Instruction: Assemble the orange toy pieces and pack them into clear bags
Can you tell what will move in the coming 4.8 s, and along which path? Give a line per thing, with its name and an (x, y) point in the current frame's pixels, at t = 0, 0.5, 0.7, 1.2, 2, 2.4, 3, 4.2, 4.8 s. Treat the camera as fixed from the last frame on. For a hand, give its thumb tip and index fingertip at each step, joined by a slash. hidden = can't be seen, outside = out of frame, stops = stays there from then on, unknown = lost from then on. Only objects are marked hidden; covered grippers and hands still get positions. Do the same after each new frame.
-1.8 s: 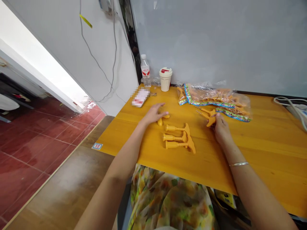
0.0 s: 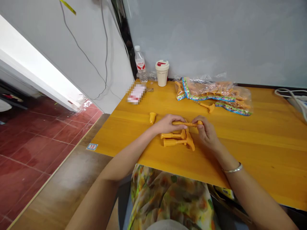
orange T-handle corkscrew: (194, 124) (198, 125) (196, 119) (194, 125) (185, 119) (184, 115) stops
orange ribbed plastic sleeve: (178, 123) (183, 124) (180, 119) (182, 122) (175, 118) (172, 117) stops
smartphone: (137, 93) (137, 93) (137, 93) (137, 93) (137, 93) (138, 92) (139, 91) (160, 75) (160, 74)
left hand: (188, 128)/(187, 126) (189, 127)/(187, 123) (187, 123)/(184, 119) (187, 125)/(184, 121) (181, 118)/(178, 115) (137, 90)/(137, 89) (143, 99)/(133, 82) (165, 82)/(149, 70) (165, 82)/(150, 70)
right hand: (199, 123)/(193, 125) (197, 115)/(193, 120) (202, 114)/(193, 114) (198, 114)/(191, 128) (199, 114)/(200, 109) stops

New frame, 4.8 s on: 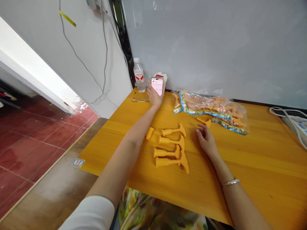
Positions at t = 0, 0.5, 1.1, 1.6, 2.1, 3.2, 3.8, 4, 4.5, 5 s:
orange T-handle corkscrew: (206, 123) (206, 123) (206, 123) (206, 123) (206, 123) (202, 123) (200, 127) (198, 129) (196, 131) (194, 131)
orange ribbed plastic sleeve: (150, 133) (150, 133) (150, 130) hidden hidden (159, 117) (154, 115) stops
left hand: (162, 94)/(147, 82) (163, 96)/(148, 83) (155, 133)/(153, 120) (157, 109)/(157, 93) (164, 101)/(158, 83) (161, 119)/(162, 115) (159, 114)/(159, 114) (157, 111)/(157, 112) (158, 113)/(156, 108) (158, 115)/(156, 109)
right hand: (197, 130)/(197, 126) (196, 130)/(197, 126) (196, 130)/(197, 126) (197, 130)/(197, 127) (196, 130)/(196, 127) (202, 127)/(203, 122) (202, 130)/(203, 130) (203, 131)/(201, 128) (204, 135)/(196, 128) (200, 136)/(192, 132)

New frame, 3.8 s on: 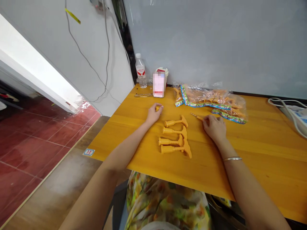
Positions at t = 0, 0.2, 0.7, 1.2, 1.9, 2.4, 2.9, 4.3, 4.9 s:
orange T-handle corkscrew: (201, 118) (199, 120) (197, 122) (195, 123) (195, 120) (195, 121) (194, 119) (208, 117) (205, 118)
orange ribbed plastic sleeve: (157, 108) (155, 107) (156, 108) (156, 109) hidden hidden hidden (162, 113) hidden
left hand: (162, 107)/(162, 107) (160, 104)/(160, 105) (161, 106)/(158, 102) (161, 108)/(158, 102) (160, 100)/(157, 86) (159, 91)/(158, 76) (164, 107)/(165, 94) (166, 113)/(165, 106) (161, 106)/(163, 99)
right hand: (203, 121)/(204, 121) (204, 121)/(203, 119) (205, 125)/(197, 119) (201, 126)/(194, 124) (197, 126)/(194, 122) (197, 126)/(194, 122) (196, 126)/(193, 122) (215, 113)/(208, 115) (212, 113)/(205, 116)

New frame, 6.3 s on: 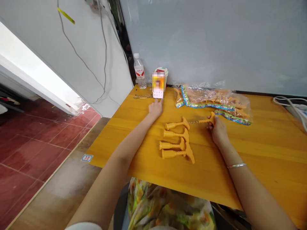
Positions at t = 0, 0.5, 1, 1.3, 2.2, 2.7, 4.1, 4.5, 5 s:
left hand: (161, 104)/(162, 99) (159, 103)/(158, 92) (158, 105)/(157, 96) (158, 104)/(158, 96) (157, 105)/(156, 94) (157, 105)/(154, 94) (163, 103)/(161, 96) (163, 103)/(161, 96) (175, 119)/(172, 116)

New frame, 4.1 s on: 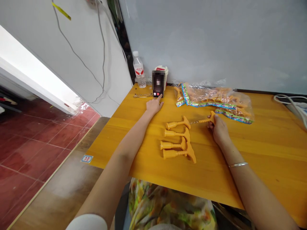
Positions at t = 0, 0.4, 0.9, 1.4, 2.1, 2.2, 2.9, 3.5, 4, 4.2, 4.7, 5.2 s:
orange T-handle corkscrew: (209, 119) (209, 119) (208, 117) (190, 123) (212, 117) (208, 119) (201, 127) (195, 125) (195, 124) (198, 121) (200, 121) (196, 124)
orange ribbed plastic sleeve: hidden hidden (171, 115) (182, 127) (173, 115) (175, 116) (181, 129) (177, 126) (180, 120) (183, 116) (186, 115) (178, 120)
left hand: (163, 102)/(161, 95) (163, 102)/(161, 95) (176, 118)/(173, 115) (186, 133)/(185, 125) (175, 108)/(168, 109) (176, 109)/(168, 111) (189, 127)/(186, 130) (186, 131)/(187, 127) (178, 114)/(179, 104) (165, 103)/(163, 97) (165, 102)/(161, 95) (183, 125)/(182, 117)
right hand: (215, 113)/(208, 118) (215, 113)/(208, 117) (217, 113)/(209, 116) (189, 126)/(186, 125) (218, 114)/(214, 117) (214, 115)/(210, 119) (203, 125)/(200, 125) (196, 122)/(194, 124) (198, 120)/(195, 122) (202, 118)/(199, 120) (203, 117)/(200, 119) (198, 120)/(195, 122)

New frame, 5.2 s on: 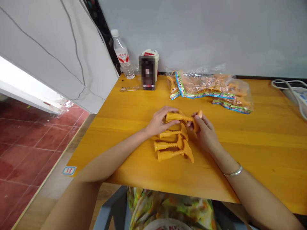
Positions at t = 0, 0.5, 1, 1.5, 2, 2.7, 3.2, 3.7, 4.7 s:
orange T-handle corkscrew: (181, 114) (181, 114) (181, 114) (181, 114) (181, 114) (181, 114) (180, 118) (176, 120) (180, 127)
orange ribbed plastic sleeve: (167, 124) (167, 124) (167, 124) (167, 124) (167, 124) (167, 124) (167, 124) (167, 125) (162, 129)
orange T-handle corkscrew: (193, 119) (193, 121) (193, 126) (194, 122) (195, 122) (167, 101) (169, 105) stops
orange ribbed plastic sleeve: (173, 117) (173, 122) (171, 123) (177, 122) (175, 122) (156, 104) (158, 106) (156, 109) (156, 109)
left hand: (179, 123)/(177, 113) (182, 126)/(182, 122) (180, 129)/(178, 129) (183, 125)/(183, 120) (182, 125)/(182, 121) (161, 104)/(160, 103) (164, 108)/(161, 100) (165, 121)/(163, 112) (170, 131)/(169, 125)
right hand: (196, 116)/(192, 117) (192, 121)/(190, 119) (189, 132)/(188, 127) (197, 117)/(191, 121) (190, 123)/(191, 128) (194, 115)/(193, 116) (183, 121)/(179, 115) (177, 122)/(174, 118) (184, 118)/(176, 116)

